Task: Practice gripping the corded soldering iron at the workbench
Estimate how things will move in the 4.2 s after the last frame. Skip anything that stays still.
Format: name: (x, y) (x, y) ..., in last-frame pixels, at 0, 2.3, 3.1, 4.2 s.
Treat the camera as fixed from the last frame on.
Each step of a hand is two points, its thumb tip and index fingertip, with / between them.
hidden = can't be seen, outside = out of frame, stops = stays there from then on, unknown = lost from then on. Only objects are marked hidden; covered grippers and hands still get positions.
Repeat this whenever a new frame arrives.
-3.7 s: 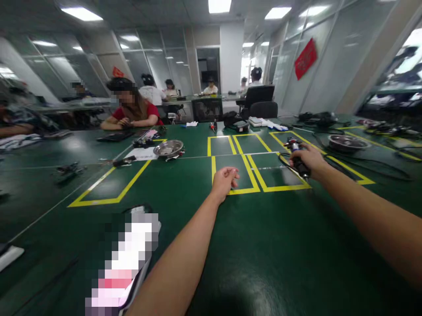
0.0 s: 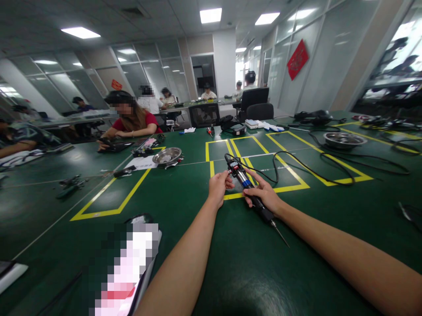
left hand: (229, 170)/(229, 176) (256, 164)/(246, 176) (228, 170)/(229, 175) (229, 171)/(230, 175)

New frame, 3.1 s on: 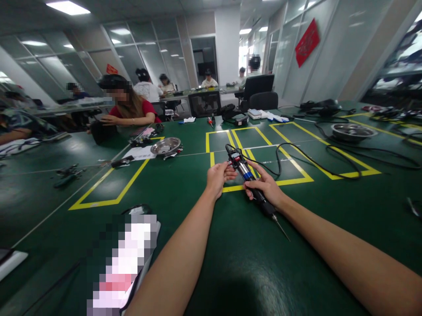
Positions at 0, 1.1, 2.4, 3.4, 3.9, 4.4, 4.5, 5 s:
black and blue corded soldering iron: (252, 182) (253, 181) (252, 181) (251, 182) (294, 154) (314, 158) (315, 158) (289, 157)
left hand: (229, 161)/(229, 167) (230, 163)/(231, 167) (230, 163)/(230, 167) (232, 163)/(229, 168) (238, 169)/(234, 169) (238, 172)/(236, 169) stops
right hand: (247, 185)/(247, 161) (248, 184)/(248, 160) (248, 185)/(248, 161) (248, 186)/(246, 162) (284, 153)/(288, 136) (304, 155)/(303, 152) (304, 156)/(303, 154) (283, 153)/(293, 140)

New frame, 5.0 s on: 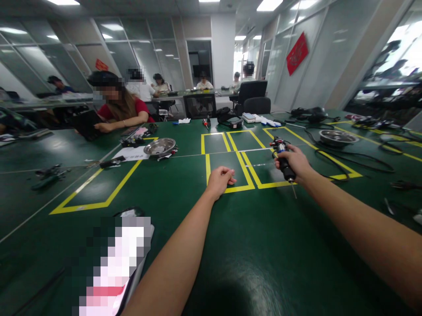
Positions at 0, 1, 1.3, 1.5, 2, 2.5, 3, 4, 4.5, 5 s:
black and blue corded soldering iron: (283, 160) (248, 184) stops
left hand: (235, 170)/(233, 174) (227, 161)/(230, 170) (227, 163)/(227, 169) stops
right hand: (278, 156)/(287, 144) (243, 187)/(245, 163) stops

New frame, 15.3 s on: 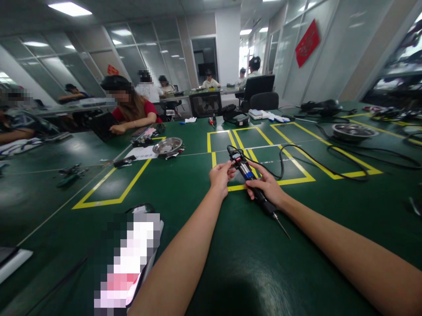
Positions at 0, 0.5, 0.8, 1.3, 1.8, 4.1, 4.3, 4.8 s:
black and blue corded soldering iron: (253, 181) (252, 181) (252, 181) (253, 181) (253, 182) (314, 156) (289, 161) (252, 181)
right hand: (248, 184)/(248, 161) (247, 184)/(247, 162) (247, 184)/(247, 162) (248, 185)/(246, 162) (247, 185)/(248, 162) (303, 153)/(306, 142) (279, 158)/(286, 143) (247, 181)/(248, 160)

